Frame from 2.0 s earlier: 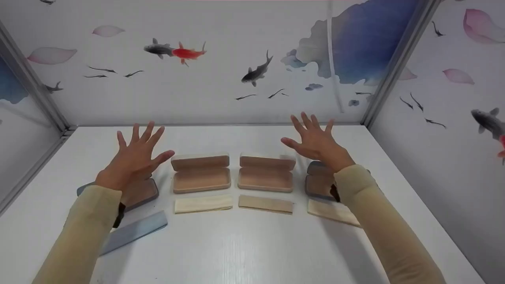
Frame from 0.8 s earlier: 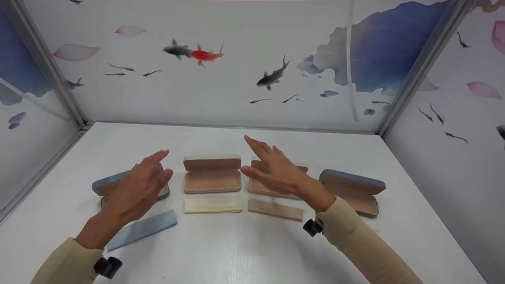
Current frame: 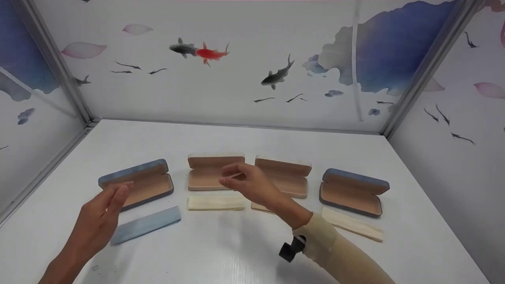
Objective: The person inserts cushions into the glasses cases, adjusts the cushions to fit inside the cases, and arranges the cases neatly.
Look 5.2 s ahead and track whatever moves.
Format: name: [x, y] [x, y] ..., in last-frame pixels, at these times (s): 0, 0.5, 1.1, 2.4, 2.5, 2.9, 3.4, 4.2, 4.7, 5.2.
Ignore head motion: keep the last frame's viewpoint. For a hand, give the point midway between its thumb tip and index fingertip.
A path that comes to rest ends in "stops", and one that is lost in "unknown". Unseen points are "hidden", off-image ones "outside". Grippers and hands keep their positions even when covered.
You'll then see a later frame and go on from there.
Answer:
light blue folded cloth: [147, 225] [147, 225] [147, 225] [146, 225] [146, 225] [145, 221] [143, 213] [138, 199] [137, 193] [139, 193]
left hand: [136, 185] [122, 205] [120, 228] [123, 234] [124, 233] [123, 229] [117, 219] [111, 206] [112, 200] [116, 198]
right hand: [225, 176] [202, 183] [185, 194] [178, 212] [178, 212] [178, 207] [177, 198] [173, 185] [170, 177] [172, 178]

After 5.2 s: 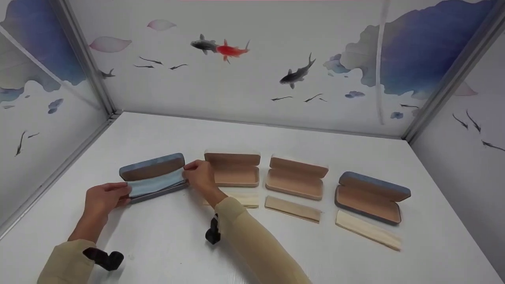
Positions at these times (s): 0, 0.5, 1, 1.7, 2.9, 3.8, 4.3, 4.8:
blue glasses case: [153, 174] [153, 174] [153, 174] [156, 177] [156, 182] stops
left hand: [135, 188] [133, 190] [121, 179] [129, 170] [133, 178] [135, 183] [136, 186] [137, 188]
right hand: [188, 172] [189, 172] [190, 159] [185, 155] [184, 163] [186, 168] stops

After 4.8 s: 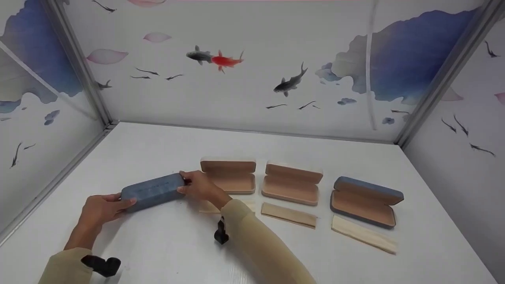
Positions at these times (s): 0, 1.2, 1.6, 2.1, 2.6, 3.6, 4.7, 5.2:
cream folded cloth: [209, 207] [209, 207] [209, 207] [209, 207] [209, 207] [209, 207] [234, 203] [232, 199]
left hand: [133, 197] [136, 180] [143, 173] [175, 170] [195, 175] [213, 194] [211, 203] [210, 199]
right hand: [183, 180] [197, 175] [215, 169] [241, 170] [255, 176] [255, 197] [255, 205] [252, 202]

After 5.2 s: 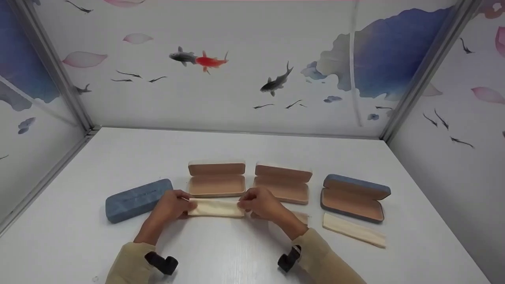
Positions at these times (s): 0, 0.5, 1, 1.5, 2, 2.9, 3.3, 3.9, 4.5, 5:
cream folded cloth: [217, 208] [217, 203] [217, 199] [216, 191] [216, 185] stops
left hand: [200, 203] [198, 199] [197, 195] [196, 187] [196, 181] [198, 180] [198, 181] [195, 180] [192, 164] [195, 165]
right hand: [243, 204] [243, 198] [244, 194] [244, 186] [244, 180] [244, 179] [243, 179] [247, 175] [248, 162] [248, 163]

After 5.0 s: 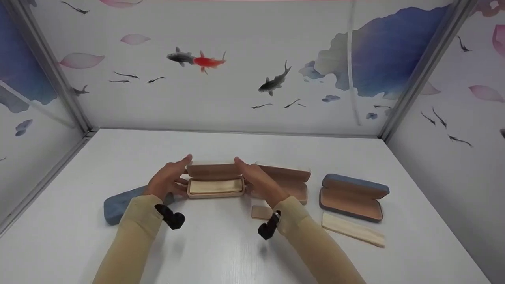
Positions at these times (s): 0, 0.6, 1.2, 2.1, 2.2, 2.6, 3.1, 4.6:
left hand: [194, 165] [196, 167] [198, 169] [197, 173] [197, 174] [199, 176] [198, 179] [197, 187]
right hand: [246, 163] [246, 164] [244, 165] [247, 169] [245, 171] [241, 175] [240, 178] [244, 184]

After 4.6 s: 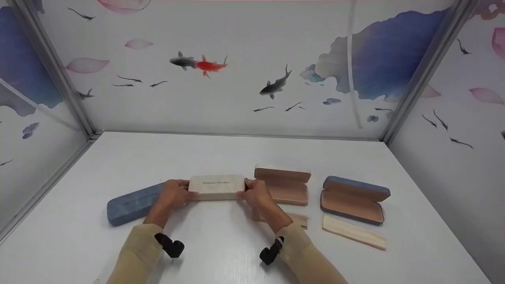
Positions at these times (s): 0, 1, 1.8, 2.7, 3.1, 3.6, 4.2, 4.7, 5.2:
tan folded cloth: [297, 220] [297, 220] [297, 220] [297, 220] [297, 220] [285, 215] [285, 215] [284, 209] [287, 200]
left hand: [199, 189] [199, 176] [235, 180] [260, 198] [265, 203] [264, 209] [262, 212] [260, 204] [260, 199]
right hand: [245, 186] [256, 175] [291, 184] [303, 202] [303, 210] [301, 214] [302, 218] [301, 211] [303, 200]

